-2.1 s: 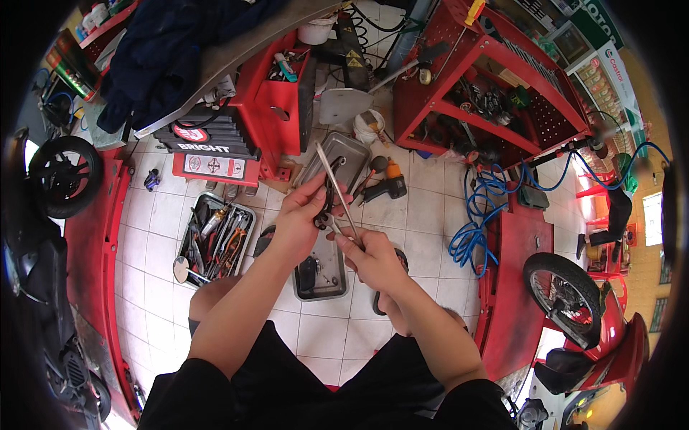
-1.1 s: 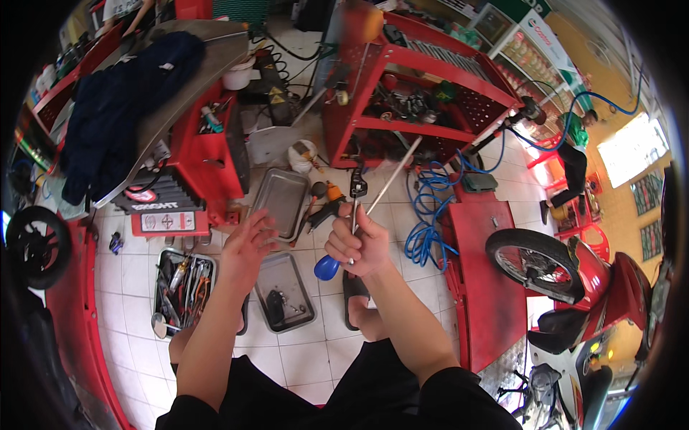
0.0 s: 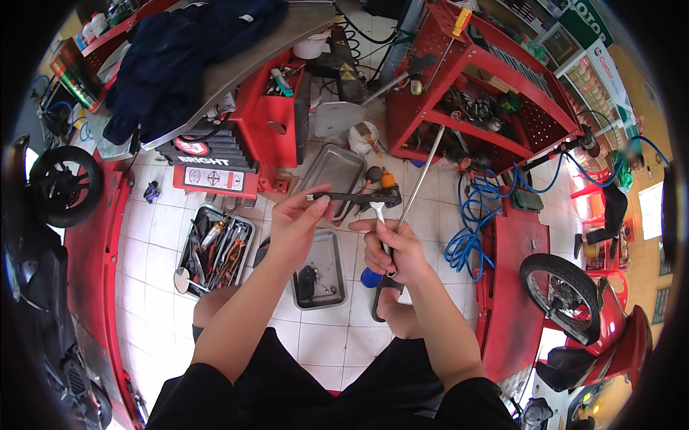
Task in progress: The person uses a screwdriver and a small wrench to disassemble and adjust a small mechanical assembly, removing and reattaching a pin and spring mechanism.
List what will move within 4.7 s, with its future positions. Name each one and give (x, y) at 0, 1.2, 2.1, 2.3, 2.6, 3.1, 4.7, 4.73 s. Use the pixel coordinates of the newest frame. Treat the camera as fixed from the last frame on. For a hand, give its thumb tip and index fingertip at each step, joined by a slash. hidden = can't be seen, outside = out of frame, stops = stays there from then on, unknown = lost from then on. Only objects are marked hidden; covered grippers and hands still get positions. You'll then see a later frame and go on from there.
long blue-handled screwdriver: (404, 217) (366, 222) (493, 274) (458, 299) (452, 305) (457, 320) (437, 304) (443, 305)
small silver wrench: (384, 234) (356, 234) (478, 273) (433, 300) (434, 309) (437, 321) (418, 313) (422, 314)
black brake lever: (357, 198) hidden (394, 351) (359, 343) (356, 341) (352, 338) (349, 350) (356, 351)
left hand: (323, 202)/(328, 184) (302, 185)/(309, 188) (409, 346)/(416, 341) (362, 334)/(374, 340) (351, 316)/(359, 326) (354, 328)/(361, 333) (361, 350)/(358, 334) (363, 351)/(361, 335)
right hand: (382, 221)/(352, 230) (349, 239)/(347, 244) (482, 272)/(463, 270) (451, 291)/(437, 281) (445, 290)/(427, 282) (444, 312)/(426, 301) (420, 305)/(408, 299) (422, 305)/(410, 300)

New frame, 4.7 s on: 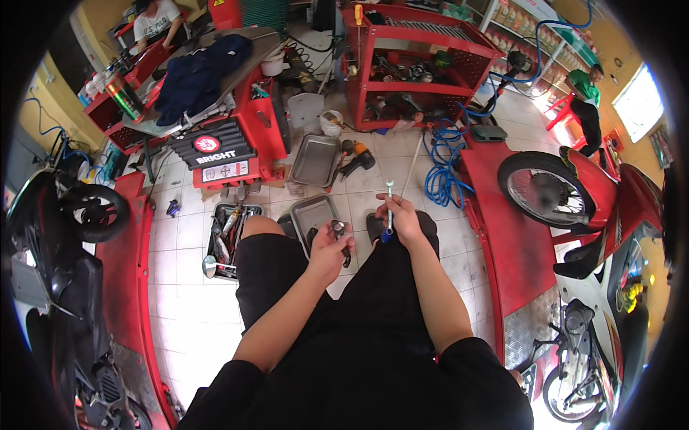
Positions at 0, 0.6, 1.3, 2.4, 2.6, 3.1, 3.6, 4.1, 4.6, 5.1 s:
long blue-handled screwdriver: (403, 196) (357, 171) (334, 144) (338, 142) (337, 143) (322, 157) (328, 149) (344, 165) stops
small silver wrench: (390, 207) (325, 187) hidden (317, 193) (314, 202) (298, 210) (294, 185) hidden hidden hidden
black brake lever: (341, 239) (345, 198) (363, 112) (351, 143) (363, 143) (360, 144) (357, 144) (339, 175) (329, 192) (320, 181)
left hand: (346, 236)/(340, 224) (302, 172)/(307, 182) (318, 201)/(321, 199) (321, 210)/(322, 211) (324, 210)/(324, 211) (320, 169)/(327, 170) (314, 193)/(316, 195) (317, 231)/(316, 234) (320, 237)/(318, 238) (312, 228)/(310, 228)
right hand: (384, 198)/(376, 200) (346, 170)/(336, 173) (330, 143)/(325, 150) (330, 140)/(330, 150) (331, 139)/(332, 147) (322, 160)/(327, 167) (327, 152)/(336, 158) (350, 175)/(350, 174) (350, 170)/(349, 168) (346, 168)/(345, 167)

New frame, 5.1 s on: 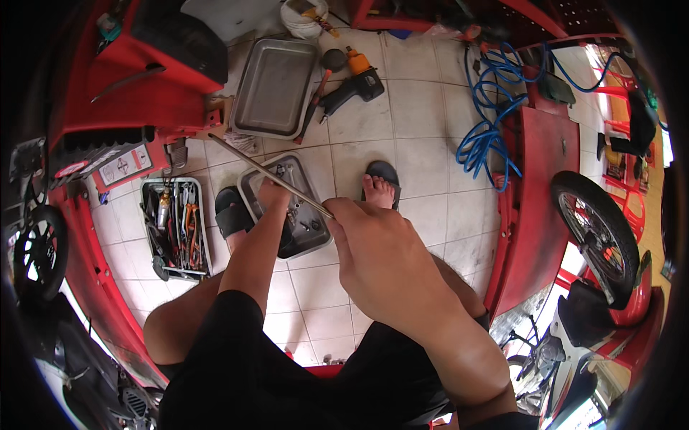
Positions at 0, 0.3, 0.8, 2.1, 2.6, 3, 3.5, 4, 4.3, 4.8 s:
long blue-handled screwdriver: (326, 213) (317, 219) (324, 205) (321, 231) (328, 167) (265, 217) (282, 228) (280, 211) (274, 214) (289, 226)
black brake lever: (280, 172) (266, 178) (268, 188) stops
metal pin with spring: hidden hidden hidden hidden (289, 191) (221, 237) (230, 255) (224, 240) (222, 246) (218, 245)
left hand: (280, 180)/(277, 179) (265, 185)/(260, 179) (291, 216)/(286, 210) (296, 212)/(294, 207) (274, 187)/(274, 170) (210, 247)/(207, 229) (199, 258)/(193, 246) (197, 250)/(197, 237) (192, 249)/(192, 237) (188, 246)/(186, 232)
right hand: (340, 228)/(336, 214) (345, 251)/(335, 228) (329, 211)/(335, 209) (313, 233)/(322, 227) (299, 185)/(311, 183) (239, 220)/(241, 244) (232, 254)/(239, 247) (243, 253)/(251, 225) (240, 262)/(244, 227) (233, 244)/(231, 243)

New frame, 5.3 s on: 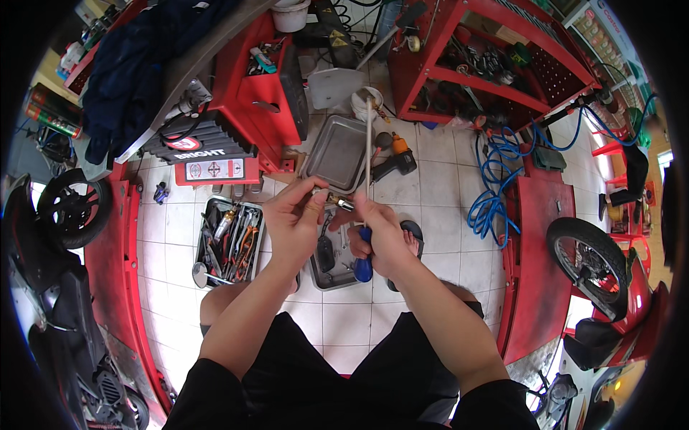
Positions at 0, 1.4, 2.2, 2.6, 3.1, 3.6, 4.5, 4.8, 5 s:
long blue-handled screwdriver: (367, 196) (371, 198) (391, 198) (365, 274) (362, 253) (359, 225) (379, 192) (354, 248) hidden
metal pin with spring: (339, 201) (340, 202) (308, 174) (280, 154) (255, 153) (276, 154) (342, 183) hidden hidden
left hand: (324, 193)/(325, 186) (326, 194)/(327, 187) (284, 166)/(293, 164) (256, 158)/(262, 155) (239, 160)/(249, 157) (254, 156)/(264, 151) (328, 167)/(325, 166) (299, 157)/(270, 149) (279, 150)/(278, 147)
right hand: (348, 213)/(348, 201) (363, 191)/(348, 201) (364, 202)/(369, 197) (355, 278)/(361, 277) (348, 261)/(354, 257) (351, 213)/(352, 223) (343, 197)/(348, 190) (337, 217)/(342, 226) (355, 249)/(362, 258)

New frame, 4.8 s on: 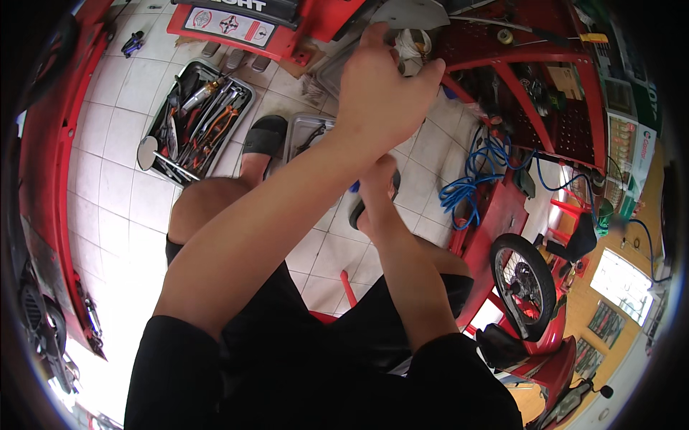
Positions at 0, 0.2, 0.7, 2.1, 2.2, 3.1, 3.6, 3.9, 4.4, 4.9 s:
long blue-handled screwdriver: (364, 177) hidden hidden (497, 145) (503, 146) (409, 214) (421, 165) (419, 151) (422, 156) (417, 171)
left hand: (435, 71)/(379, 34) (431, 52)/(397, 39) (426, 67)/(415, 60) (424, 137)/(416, 123) (417, 129)/(407, 118) (411, 159)/(426, 143) (435, 134)/(431, 142) (434, 125)/(436, 122) (428, 96)/(427, 90) (428, 89)/(422, 86)
right hand: (362, 138)/(359, 148) (341, 173)/(343, 184) (342, 194)/(345, 203) (495, 149)/(483, 141) (502, 147)/(484, 141) (417, 181)/(412, 157) (417, 172)/(421, 155) (416, 172)/(410, 163) (426, 174)/(425, 164) (419, 181)/(421, 171)

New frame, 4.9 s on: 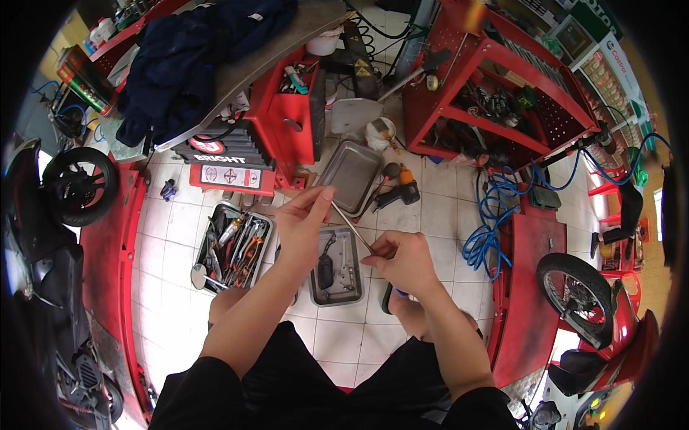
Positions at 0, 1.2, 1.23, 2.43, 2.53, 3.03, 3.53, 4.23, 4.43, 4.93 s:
long blue-handled screwdriver: (369, 248) (367, 245) (367, 245) (363, 250) (364, 246) (360, 242) (400, 207) (409, 210) (401, 223) (401, 223)
left hand: (328, 192)/(332, 189) (323, 190)/(334, 196) (321, 191)/(332, 197) (293, 183)/(303, 187) (293, 183)/(303, 187) (284, 178)/(291, 181) (394, 285)/(396, 282) (347, 266)/(345, 264) (314, 265)/(307, 266) (332, 273)/(310, 271)
right hand: (373, 256)/(374, 247) (371, 255)/(372, 250) (370, 255)/(371, 250) (367, 260)/(379, 258) (367, 256)/(378, 256) (368, 252)/(366, 263) (403, 211)/(400, 218) (413, 231)/(411, 224) (406, 238)/(406, 233) (407, 238)/(408, 229)

